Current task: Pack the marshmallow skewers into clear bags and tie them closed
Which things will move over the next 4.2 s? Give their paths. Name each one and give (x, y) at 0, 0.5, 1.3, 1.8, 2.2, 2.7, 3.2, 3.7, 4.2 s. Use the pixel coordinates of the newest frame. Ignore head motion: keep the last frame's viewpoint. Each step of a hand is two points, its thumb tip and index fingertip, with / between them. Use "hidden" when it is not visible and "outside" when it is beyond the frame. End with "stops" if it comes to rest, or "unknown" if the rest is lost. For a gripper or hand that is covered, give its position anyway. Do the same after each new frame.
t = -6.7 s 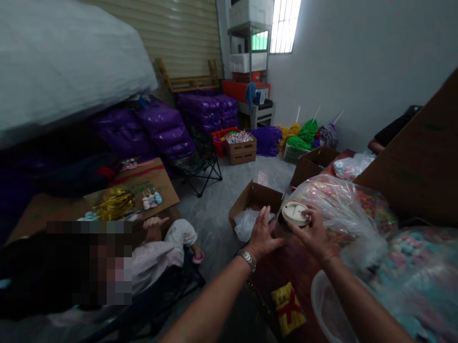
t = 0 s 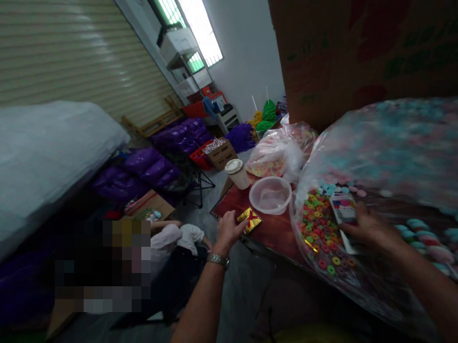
clear twist tie packet with red mark: (250, 220) (255, 229) (275, 220) (377, 274) (376, 272) (372, 272) (378, 267) (378, 278) (351, 262)
left hand: (245, 222)/(237, 214) (258, 239)/(250, 218) (268, 233)/(272, 235) (377, 282)/(371, 259) (376, 271)/(378, 261) (380, 279)/(377, 266) (397, 286)/(376, 258) (385, 294)/(377, 269) (343, 266)/(343, 254)
right hand: (344, 220)/(358, 206) (288, 247)/(283, 247) (339, 281)/(325, 276) (401, 268)/(383, 273) (419, 273)/(396, 273) (419, 310)/(386, 288) (416, 303)/(408, 305) outside/(452, 259) (367, 224)/(370, 241)

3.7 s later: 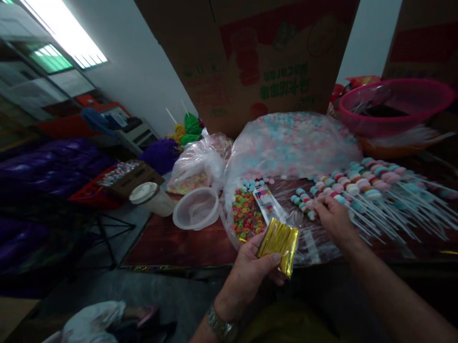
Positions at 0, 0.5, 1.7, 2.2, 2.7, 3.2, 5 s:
clear twist tie packet with red mark: (280, 246) (261, 244) (213, 218) (190, 203) (196, 204) (186, 200) (394, 280)
bunch of gold twist ties: hidden hidden hidden hidden (200, 214) (186, 219) hidden
left hand: (282, 256)/(281, 239) (255, 251)/(258, 240) (213, 223)/(202, 205) (183, 200)/(189, 197) (183, 203)/(189, 203) (179, 197)/(185, 196) unknown
right hand: (313, 203)/(311, 210) (263, 209)/(270, 220) (221, 203)/(226, 209) (183, 195)/(188, 196) (192, 186)/(195, 188) unknown

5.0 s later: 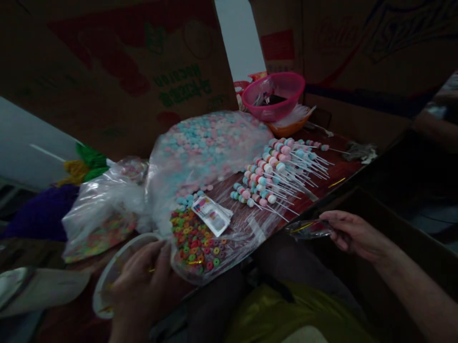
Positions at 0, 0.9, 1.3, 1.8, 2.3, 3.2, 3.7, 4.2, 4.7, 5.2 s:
clear twist tie packet with red mark: (309, 229) (168, 231) (158, 246) (157, 231) (137, 247) (143, 249) (144, 248) (138, 249) (134, 256) (128, 262)
right hand: (325, 220)/(320, 217) (172, 226)/(176, 219) (166, 238)/(168, 236) (162, 223)/(167, 221) (143, 239)/(152, 238) (145, 227)/(163, 235) (148, 225)/(167, 235) (140, 251)/(147, 236) (144, 259)/(143, 255) (143, 246)/(145, 248)

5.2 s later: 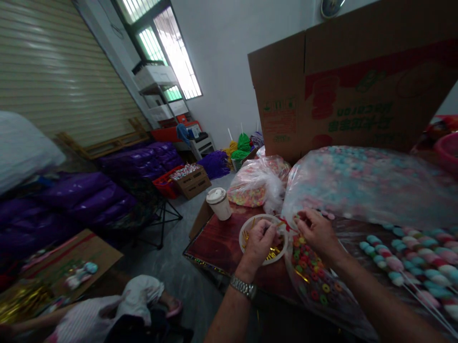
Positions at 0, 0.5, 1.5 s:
clear twist tie packet with red mark: (286, 226) (286, 232) (283, 236)
left hand: (278, 226)/(278, 235) (283, 232)/(281, 240) (273, 228)/(269, 228)

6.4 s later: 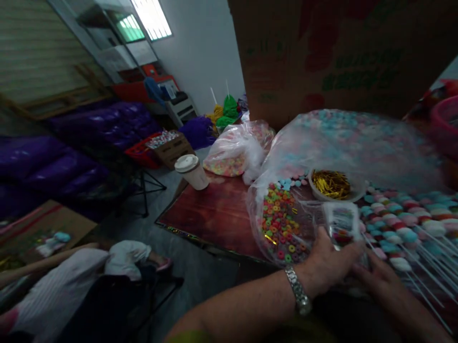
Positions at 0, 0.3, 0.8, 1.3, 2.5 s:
stack of clear printed bags: (343, 232) (366, 236) (350, 234) (332, 225) (338, 230)
left hand: (368, 248)/(347, 228) (257, 221)/(242, 204) (292, 193)/(291, 198) (255, 200)/(249, 188) (345, 238)/(331, 223)
right hand: (345, 258)/(338, 240) (361, 260)/(361, 237) (350, 254)/(354, 241) (337, 240)/(338, 225) (356, 225)/(347, 213)

